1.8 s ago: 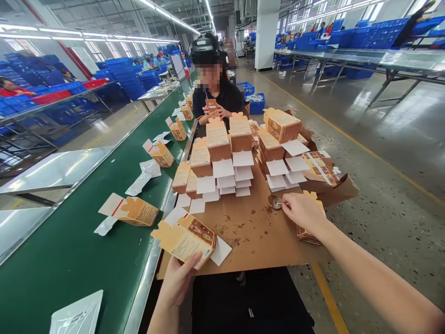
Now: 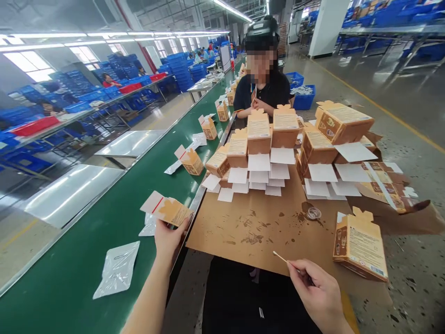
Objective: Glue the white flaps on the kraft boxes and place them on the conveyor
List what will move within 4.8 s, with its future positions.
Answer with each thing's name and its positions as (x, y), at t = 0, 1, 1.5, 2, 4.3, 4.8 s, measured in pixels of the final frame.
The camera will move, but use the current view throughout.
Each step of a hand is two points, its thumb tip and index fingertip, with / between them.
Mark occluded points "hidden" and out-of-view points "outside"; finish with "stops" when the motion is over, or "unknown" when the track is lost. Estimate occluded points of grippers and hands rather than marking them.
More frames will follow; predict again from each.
cotton swab: (282, 259) (311, 252) (278, 258) (250, 261) (314, 214) (316, 218)
kraft box with white flaps: (171, 212) (212, 140) stops
kraft box with white flaps: (218, 161) (219, 158) (214, 222) (219, 221) (193, 174) (193, 174)
kraft box with white flaps: hidden hidden hidden (217, 156) hidden (202, 221)
left hand: (191, 217)/(173, 214) (222, 167)/(213, 160) (193, 239)/(208, 220) (224, 232)/(217, 222) unknown
right hand: (289, 263)/(289, 276) (319, 262)/(317, 269) (287, 262)/(285, 276) (257, 263)/(255, 276) (320, 215)/(317, 225) (319, 222)/(314, 230)

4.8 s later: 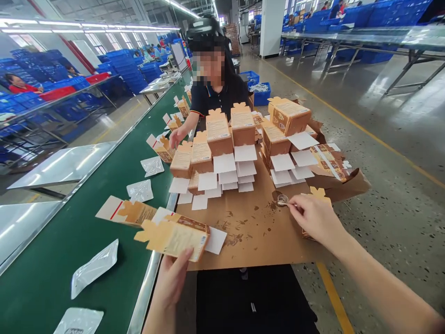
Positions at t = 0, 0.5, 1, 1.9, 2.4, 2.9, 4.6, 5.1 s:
cotton swab: (285, 204) (233, 250) (254, 249) (254, 240) (278, 242) hidden (263, 256) (261, 277)
kraft box with white flaps: (177, 238) (196, 231) (210, 239) (193, 175) (182, 135) stops
kraft box with white flaps: hidden (180, 172) (180, 172) (180, 172) (180, 172) (163, 180) (203, 244) (188, 222)
left hand: (187, 244)/(180, 230) (209, 237)/(199, 230) (220, 249)/(203, 239) unknown
right hand: (288, 206)/(286, 215) (232, 245)/(234, 259) (261, 251)/(259, 264) (260, 242)/(258, 252) (284, 244)/(283, 252) unknown

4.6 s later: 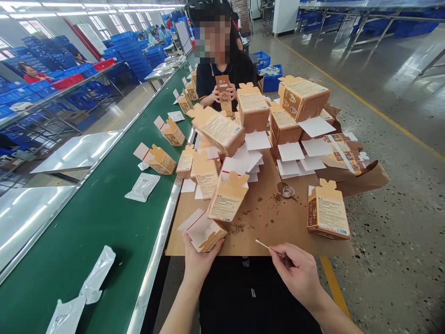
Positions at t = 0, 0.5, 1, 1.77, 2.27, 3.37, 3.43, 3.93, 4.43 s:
cotton swab: (265, 246) (262, 266) (260, 269) (277, 272) (289, 317) (284, 303) (284, 300) (288, 297) (286, 190)
kraft box with white flaps: (205, 232) (188, 185) (168, 130) stops
kraft box with white flaps: hidden (273, 232) (273, 232) (273, 232) hidden (193, 220) stops
kraft box with white flaps: hidden (236, 206) (236, 206) (236, 206) (236, 206) (236, 206) (236, 206) (243, 261) (218, 242)
right hand: (273, 248)/(271, 260) (272, 265)/(271, 279) (271, 266)/(270, 279) (287, 267)/(287, 280) (294, 305)/(296, 316) (291, 292)/(293, 303) (291, 292)/(293, 304) (296, 291)/(297, 303) (291, 188)/(293, 198)

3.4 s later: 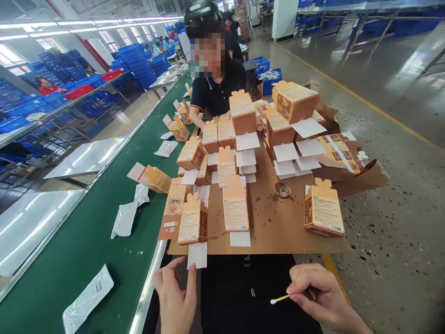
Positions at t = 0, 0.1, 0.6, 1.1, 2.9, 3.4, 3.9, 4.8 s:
cotton swab: (281, 299) (281, 296) (284, 293) (285, 189) (287, 246) (279, 243) (287, 242) (289, 191)
kraft box with white flaps: (193, 221) (193, 221) (193, 221) (193, 221) (193, 221) (193, 221) (193, 221) (201, 251)
kraft box with white flaps: (235, 206) (235, 206) (239, 255) (215, 239) (234, 230) (142, 205) (160, 145) (160, 145)
left hand: (193, 259)/(185, 256) (193, 257)/(186, 249) (230, 249)/(218, 229) (222, 236)/(211, 221) (241, 237)/(221, 229) (164, 205)/(138, 208) (185, 247)/(177, 235) (198, 260)/(195, 245)
right hand: (288, 288)/(290, 299) (288, 288)/(290, 300) (293, 287)/(294, 298) (289, 187)/(292, 197) (293, 250)/(291, 257) (288, 248)/(288, 255) (296, 247)/(297, 253) (296, 189)/(297, 197)

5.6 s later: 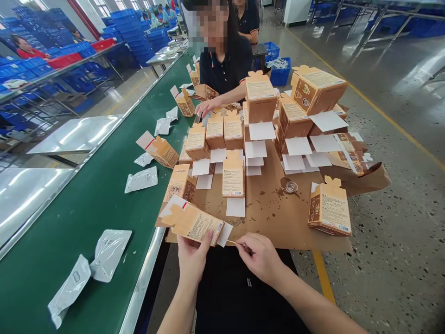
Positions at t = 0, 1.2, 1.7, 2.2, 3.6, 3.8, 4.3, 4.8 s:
cotton swab: (233, 242) (265, 237) (273, 235) (281, 232) (250, 227) (260, 236) (265, 238) (268, 232)
kraft box with white flaps: (195, 223) hidden (145, 175) (162, 135) stops
kraft box with white flaps: (234, 174) (234, 174) (234, 174) (234, 174) (213, 215) (216, 217) (177, 229) (127, 199)
right hand: (239, 242)/(239, 254) (271, 241)/(271, 250) unknown

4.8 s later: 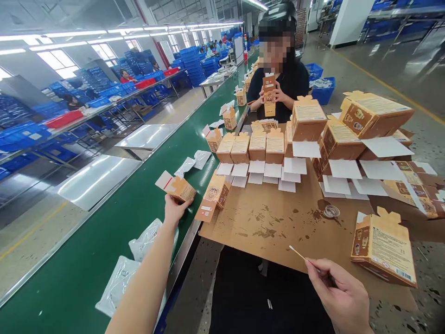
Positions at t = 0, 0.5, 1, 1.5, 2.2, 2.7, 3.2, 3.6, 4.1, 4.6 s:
cotton swab: (299, 254) (307, 263) (344, 211) (334, 209) (261, 242) (283, 251) (297, 254) (290, 244) (316, 251) (338, 219)
kraft box with white flaps: (179, 189) (217, 143) stops
kraft box with white flaps: (216, 192) (218, 188) (198, 233) (243, 218) (235, 209) (239, 223) (203, 212) (177, 200) (178, 186) (178, 186)
kraft box with white flaps: (226, 148) (226, 148) (226, 148) (226, 148) (226, 148) (226, 148) (226, 148) (226, 148) (226, 148) (206, 146)
left hand: (195, 197)/(176, 192) (223, 192)/(204, 181) (184, 229)/(193, 223) (240, 227)/(243, 215) (240, 222)/(230, 211) (248, 240)/(235, 223) (215, 222)/(197, 212) (191, 209)/(175, 206) (203, 162)/(200, 161) (209, 148)/(203, 155)
right hand: (307, 263)/(307, 273) (322, 269)/(319, 277) (353, 210)/(349, 222) (337, 207)/(337, 218) (267, 242)/(263, 257) (292, 256)/(285, 263) (307, 259)/(302, 267) (298, 249)/(295, 258) (329, 262)/(326, 272) (347, 223)/(341, 234)

